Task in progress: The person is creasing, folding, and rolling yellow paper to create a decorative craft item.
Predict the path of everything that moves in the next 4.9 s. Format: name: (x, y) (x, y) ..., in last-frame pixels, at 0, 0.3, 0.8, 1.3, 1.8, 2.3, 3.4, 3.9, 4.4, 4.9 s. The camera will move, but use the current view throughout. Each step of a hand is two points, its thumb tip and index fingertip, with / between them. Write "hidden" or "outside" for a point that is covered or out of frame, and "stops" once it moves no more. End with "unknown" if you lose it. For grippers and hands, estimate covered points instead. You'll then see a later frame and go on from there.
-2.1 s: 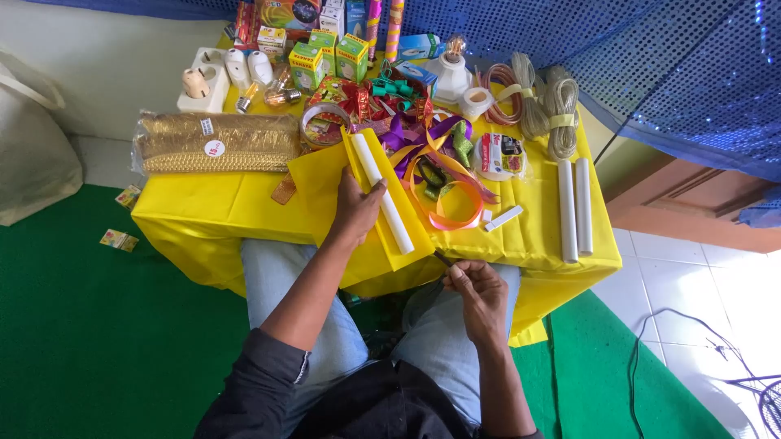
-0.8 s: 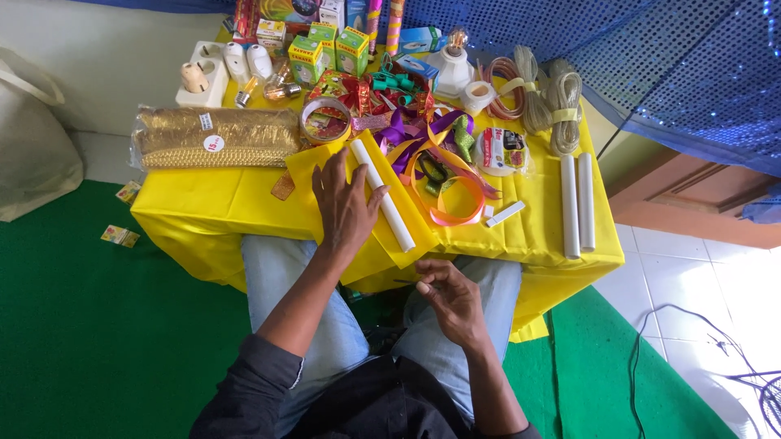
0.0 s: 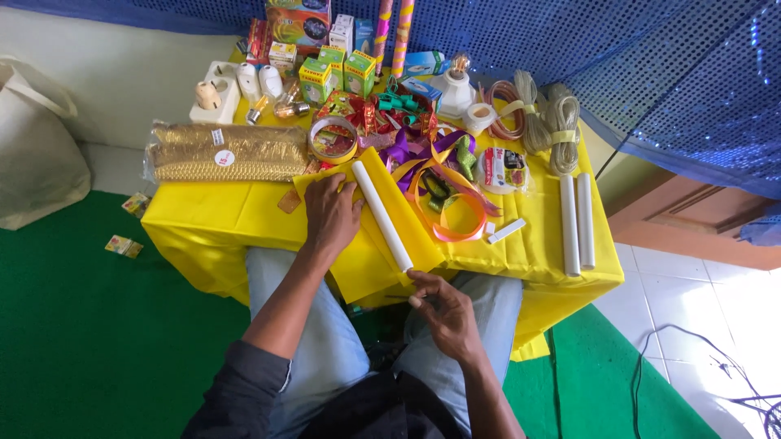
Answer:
white tube: (382, 216) (382, 216) (381, 216) (403, 198) (530, 198) (559, 202) (540, 216) stops
thin metal cutter blade: (411, 285) (417, 270) (402, 219) (436, 205) (566, 212) (584, 220) (422, 186) (424, 194) (428, 205) (433, 197)
left hand: (360, 202)/(353, 185) (360, 202)/(354, 186) (361, 202)/(357, 185) (364, 203)/(360, 189) (348, 194)/(346, 178) (344, 192)/(333, 169) (339, 186)/(333, 167) (321, 212)/(313, 197) (339, 260)/(320, 252) (338, 255)/(342, 245)
right hand: (408, 297)/(411, 297) (430, 278)/(433, 273) (382, 254)/(398, 226) (423, 242)/(433, 214) (528, 236)/(559, 218) (558, 239)/(578, 226) (402, 221)/(418, 192) (411, 218)/(423, 191) (416, 227)/(430, 199) (425, 237)/(441, 209)

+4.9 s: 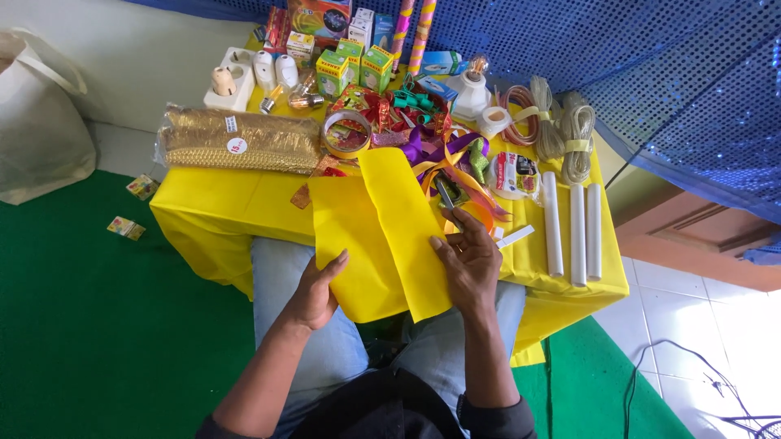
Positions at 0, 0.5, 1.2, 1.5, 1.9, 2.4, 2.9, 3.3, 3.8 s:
yellow paper sheet: (379, 238) (375, 233) (372, 239) (378, 242) (372, 243) (368, 242) (364, 227) (361, 220) (360, 219)
thin metal cutter blade: (445, 199) (447, 199) (441, 209) (436, 213) (438, 214) (440, 213) (436, 214) (430, 206) (430, 205)
left hand: (348, 251)/(351, 242) (353, 256)/(357, 234) (371, 202)/(336, 148) (389, 195)/(381, 144) (368, 192)/(378, 172) (373, 200)/(382, 177) (364, 173)/(362, 163) (371, 154)/(379, 145) (412, 226)/(403, 189)
right hand: (435, 238)/(453, 211) (437, 241)/(455, 216) (427, 247)/(443, 221) (424, 253)/(441, 224) (430, 255)/(446, 227) (431, 252)/(446, 225) (422, 250)/(437, 222) (413, 242)/(427, 215) (412, 240)/(427, 212)

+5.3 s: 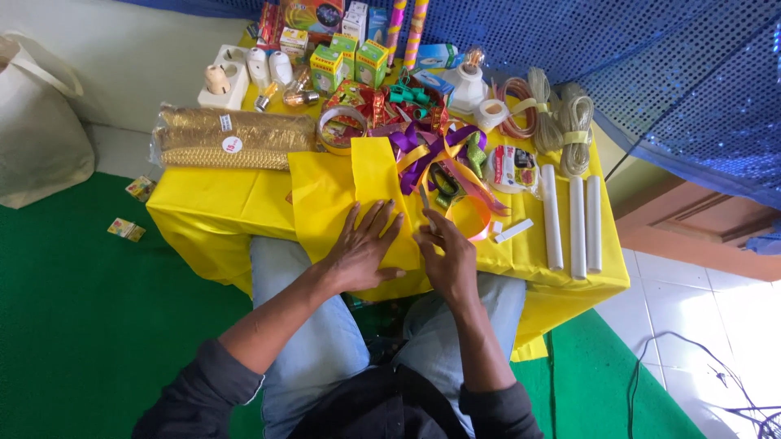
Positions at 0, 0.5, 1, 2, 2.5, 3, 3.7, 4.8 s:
thin metal cutter blade: (425, 201) (429, 278) (411, 289) (423, 281) (422, 283) (416, 282) (426, 286) (449, 245)
left hand: (407, 275)/(405, 220) (411, 273)/(404, 212) (405, 257)/(406, 213) (403, 258)/(405, 214) (403, 258)/(405, 215) (405, 260)/(404, 214) (405, 260)/(405, 214) (412, 263)/(405, 218)
right hand: (417, 238)/(426, 208) (436, 294)/(437, 273) (418, 305)/(409, 305) (426, 290)/(418, 292) (425, 293)/(416, 293) (419, 293)/(412, 295) (433, 297)/(425, 300) (421, 269)/(433, 250)

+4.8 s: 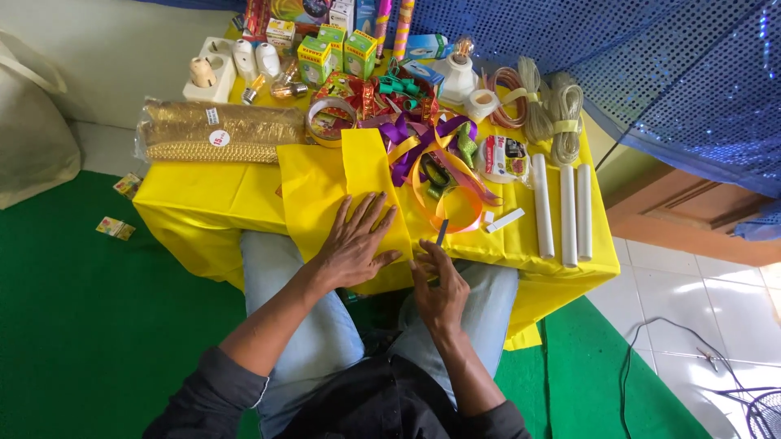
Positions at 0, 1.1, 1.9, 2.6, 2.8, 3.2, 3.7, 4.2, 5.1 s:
thin metal cutter blade: (441, 235) (437, 219) (436, 215) (430, 272) (420, 276) (417, 277) (418, 277) (419, 274) (415, 266)
left hand: (404, 254)/(397, 210) (405, 273)/(385, 230) (389, 245)/(387, 246) (385, 246)/(387, 244) (386, 245)/(388, 243) (386, 244)/(386, 246) (387, 245)/(386, 246) (389, 246)/(387, 251) (390, 251)/(388, 256)
right hand: (414, 260)/(425, 241) (410, 246)/(421, 222) (408, 241)/(419, 218) (438, 293)/(442, 268) (428, 293)/(429, 268) (427, 294)/(427, 269) (429, 295)/(428, 269) (424, 285)/(422, 263) (415, 265)/(400, 270)

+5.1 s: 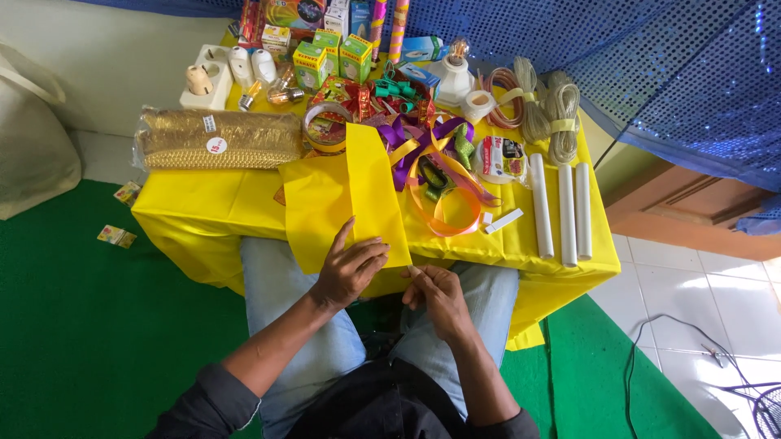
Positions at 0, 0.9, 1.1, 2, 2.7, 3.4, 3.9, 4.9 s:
yellow paper sheet: (344, 206) (350, 209) (350, 209) (356, 211) (354, 213) (358, 215) (359, 220) (358, 222)
left hand: (388, 255)/(387, 260) (386, 262)/(385, 264) (387, 265)/(387, 267) (390, 266)/(389, 271) (390, 269)/(387, 274) (389, 272)/(387, 277) (390, 279)/(386, 283) (415, 242)/(412, 201)

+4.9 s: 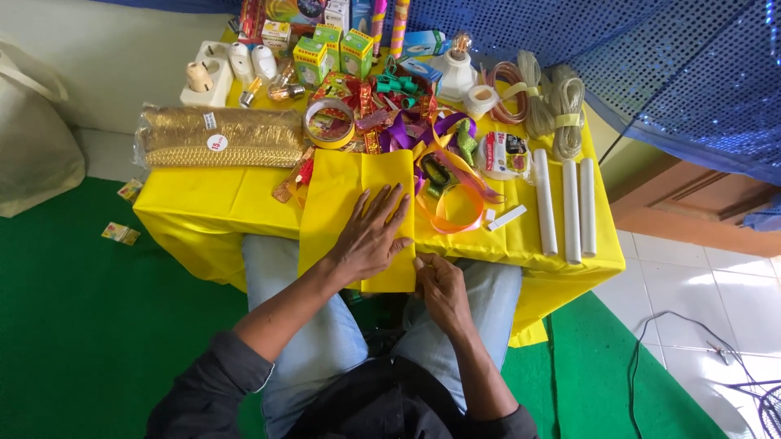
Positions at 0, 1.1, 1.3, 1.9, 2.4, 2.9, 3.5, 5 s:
left hand: (415, 239)/(413, 198) (415, 244)/(407, 200) (414, 244)/(406, 201) (413, 248)/(406, 202) (411, 229)/(408, 194) (405, 164)/(402, 137) (412, 160)/(415, 152) (399, 183)/(393, 160)

